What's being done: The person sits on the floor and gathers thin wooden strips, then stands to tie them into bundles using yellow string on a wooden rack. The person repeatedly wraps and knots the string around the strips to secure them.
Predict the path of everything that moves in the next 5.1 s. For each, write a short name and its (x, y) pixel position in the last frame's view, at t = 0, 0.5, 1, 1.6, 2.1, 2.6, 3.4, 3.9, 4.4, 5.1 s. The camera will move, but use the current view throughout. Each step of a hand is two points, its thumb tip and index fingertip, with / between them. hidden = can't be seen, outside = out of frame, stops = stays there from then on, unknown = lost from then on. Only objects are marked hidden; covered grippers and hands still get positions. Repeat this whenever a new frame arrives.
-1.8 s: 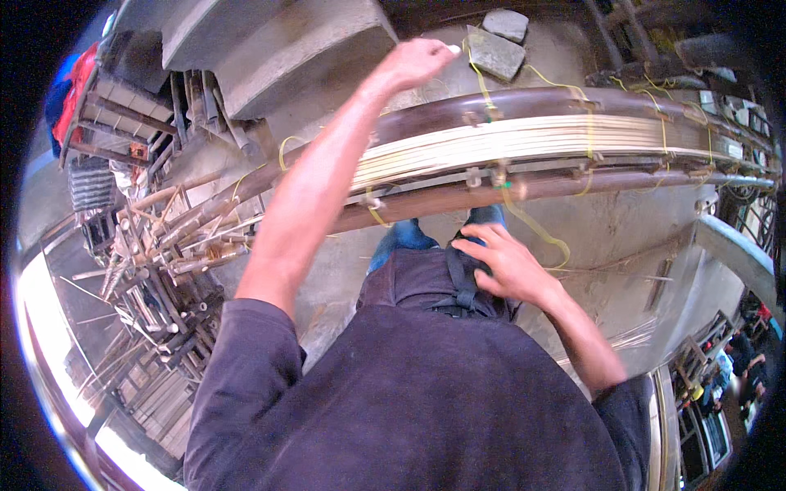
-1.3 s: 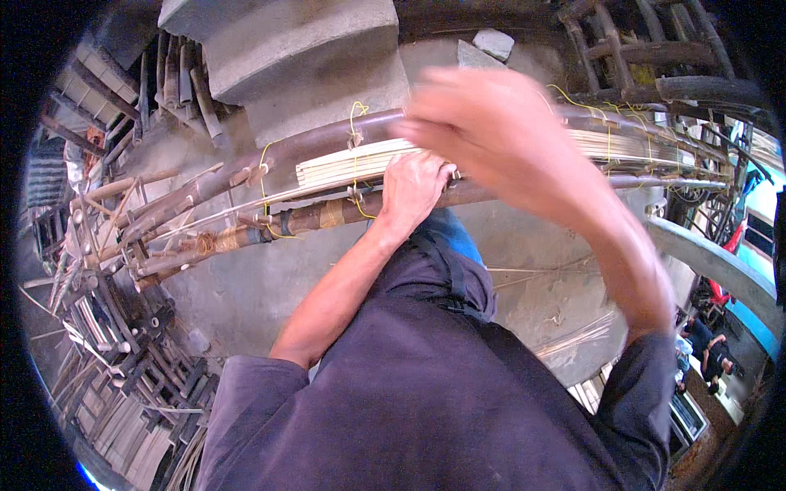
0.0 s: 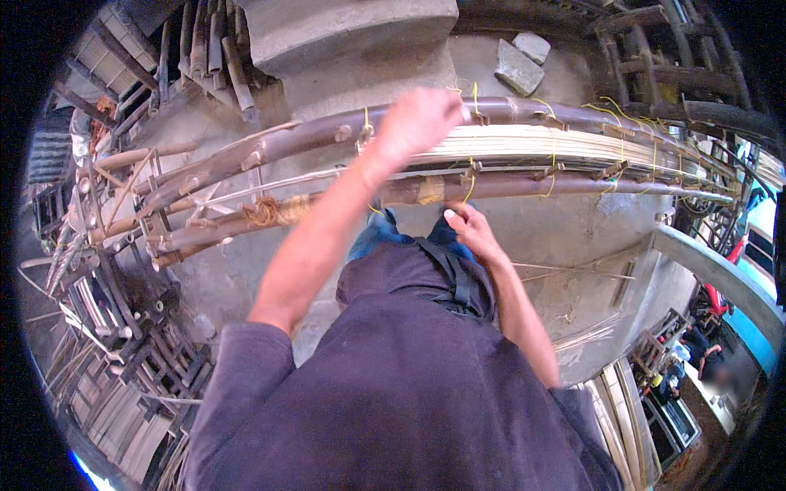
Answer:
yellow string: (473, 147) hidden hidden hidden hidden hidden hidden hidden (454, 469) (435, 142)
left hand: (464, 115)/(454, 110) (459, 158)/(455, 157) (367, 277)/(366, 273) (444, 297)/(442, 295) (440, 295)/(439, 294) (436, 295)/(437, 294) unknown
right hand: (449, 216)/(445, 207) (483, 55)/(489, 65) (395, 253)/(398, 254) (330, 384)/(335, 378) (328, 392)/(334, 385) (323, 389)/(330, 380) outside outside (674, 474)/(688, 460) (514, 121)/(506, 121)

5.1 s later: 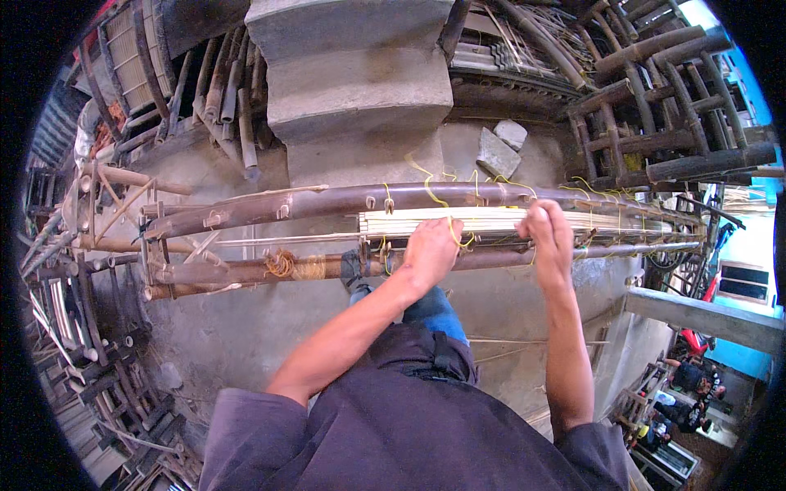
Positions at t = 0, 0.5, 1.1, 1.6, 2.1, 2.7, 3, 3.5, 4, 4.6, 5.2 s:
long thin bamboo strip: hidden hidden hidden hidden hidden hidden hidden (551, 357) (510, 346) (568, 403) (621, 336)
yellow string: (388, 221) (388, 221) (388, 221) (388, 221) (392, 211) (368, 232) (359, 266) hidden hidden hidden hidden
yellow string: (452, 223) (437, 162) (465, 248) (471, 226) (471, 226) (471, 226) hidden hidden hidden hidden hidden
left hand: (454, 239)/(456, 230) (466, 239)/(461, 234) (472, 229)/(464, 235) (441, 150)/(426, 163) (384, 247)/(383, 245) (380, 236)/(377, 231) (384, 153)/(375, 165) (527, 220)/(534, 212) (575, 273)/(600, 260) (472, 354)/(478, 343) (573, 337)/(568, 336)
right hand: (520, 209)/(513, 209) (451, 199)/(453, 205) (425, 290)/(421, 286) (582, 323)/(569, 326) (392, 214)/(403, 217) (345, 295)/(344, 291) (445, 310)/(433, 300) (431, 417)/(427, 416) (466, 338)/(462, 342) (505, 389)/(501, 388) (558, 380)/(564, 378)

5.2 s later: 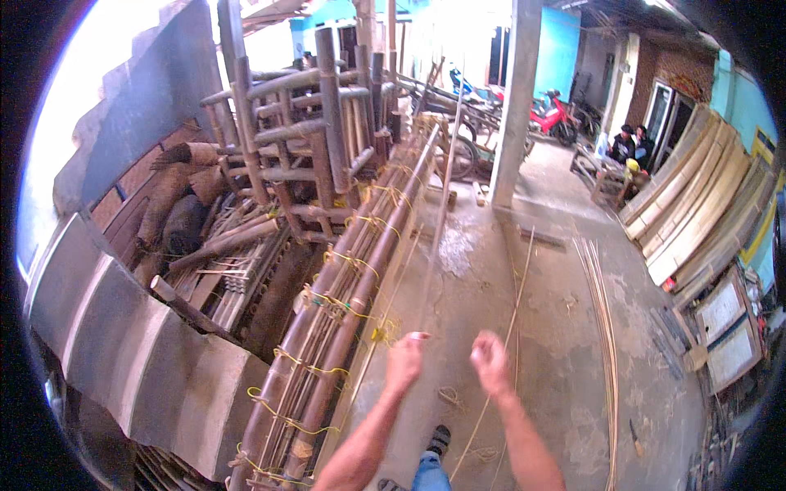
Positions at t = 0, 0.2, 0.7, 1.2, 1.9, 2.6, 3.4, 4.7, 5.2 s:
long thin bamboo strip: (432, 270) (340, 241) (340, 283) (340, 283) (412, 134) (409, 133) (416, 143) hidden hidden
left hand: (412, 338)/(419, 337) (312, 354)/(314, 351) (216, 460)/(214, 464) (436, 263)/(435, 265) (417, 119)/(415, 121) (413, 132)/(411, 134) (420, 132)/(420, 136) (404, 122)/(400, 126) (426, 124)/(425, 128)
right hand: (472, 349)/(477, 338) (462, 428)/(465, 422) (474, 374)/(475, 376) (485, 206)/(483, 208) (448, 143)/(447, 144) (430, 130)/(428, 133) (399, 110)/(399, 113) (456, 131)/(456, 137) (407, 109)/(402, 112)

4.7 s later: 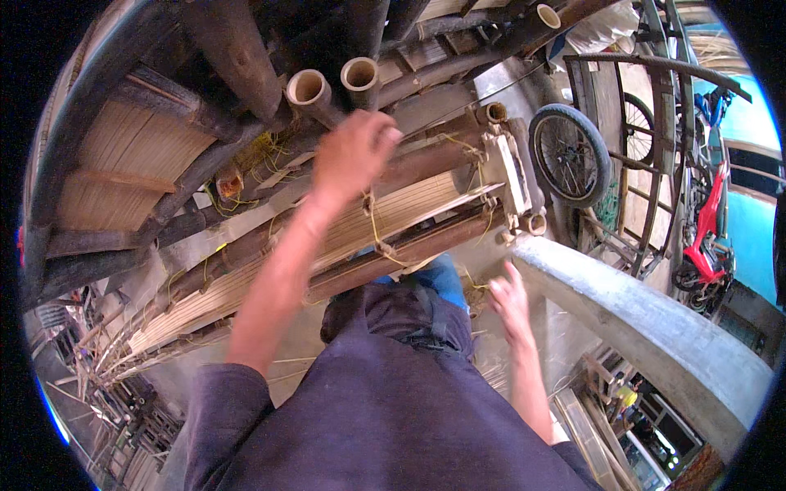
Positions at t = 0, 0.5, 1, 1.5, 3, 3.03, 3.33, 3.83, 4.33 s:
yellow string: (277, 261) (277, 261) (277, 261) (277, 261) (277, 261) (277, 261) (217, 297) (203, 312) (205, 314)
yellow string: (372, 218) (372, 218) (372, 218) (372, 218) (278, 276) stops
yellow string: (481, 178) (473, 184) (488, 193) (367, 236) (367, 236) (367, 236) (367, 236) hidden hidden
left hand: (399, 138)/(390, 130) (474, 194)/(464, 195) (490, 130)/(487, 142) (207, 131)/(226, 136) (276, 187)/(275, 200) (276, 184)/(278, 196) (200, 239)/(206, 234) (235, 304)/(233, 296) (216, 300)/(224, 296)
right hand: (503, 281)/(495, 276) (425, 132)/(418, 110) (444, 255)/(436, 250) (531, 306)/(521, 301) (320, 327)/(311, 320) (320, 328)/(307, 319) (275, 345)/(270, 329) (190, 256)/(204, 244) (235, 345)/(233, 339)

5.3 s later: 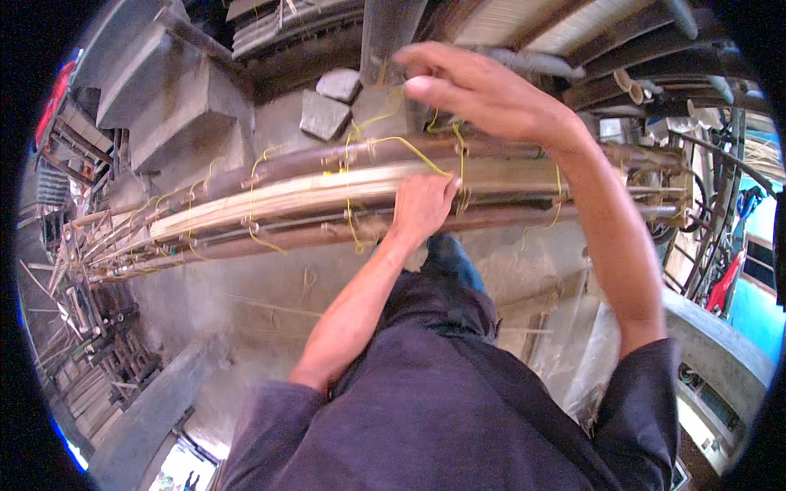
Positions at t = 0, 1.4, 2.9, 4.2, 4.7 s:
yellow string: hidden hidden (154, 218) (198, 213) (206, 209)
yellow string: hidden (209, 213) (211, 204) (228, 205) (228, 205)
yellow string: (348, 190) (306, 212) hidden (179, 212) (179, 212)
left hand: (460, 183)/(451, 185) (362, 199)/(359, 195) (268, 211)/(273, 205) (187, 175)/(195, 169) (212, 220)/(215, 219)
right hand: (423, 88)/(431, 81) (262, 171)/(265, 155) (172, 180)/(185, 171) (206, 266)/(212, 260) (189, 155)/(203, 151)

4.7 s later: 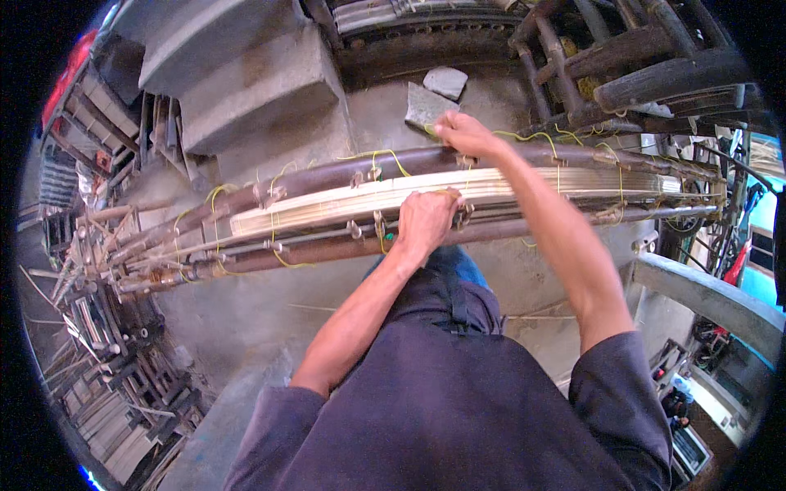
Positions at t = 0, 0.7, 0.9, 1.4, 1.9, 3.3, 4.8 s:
yellow string: (271, 218) (271, 218) (271, 218) (271, 218) (271, 218) (271, 218) (192, 263)
yellow string: (376, 196) (376, 196) (376, 196) (376, 196) (376, 196) (274, 249) (266, 236)
yellow string: (389, 228) (389, 228) (366, 204) (289, 269) (343, 214) (357, 211) (357, 211)
yellow string: (448, 187) (444, 189) (464, 190) (464, 190) (464, 190) (464, 190) hidden
left hand: (457, 200)/(450, 201) (433, 114)/(425, 125) (383, 149)/(384, 163) (373, 203)/(371, 205) (369, 187)/(371, 205) (274, 234)/(276, 235) (218, 240)/(225, 242)
right hand: (440, 115)/(446, 116) (425, 289)/(416, 268) (387, 275)/(386, 267) (304, 138)/(330, 126) (344, 280)/(342, 276) (266, 282)/(267, 277) (219, 296)/(221, 294)

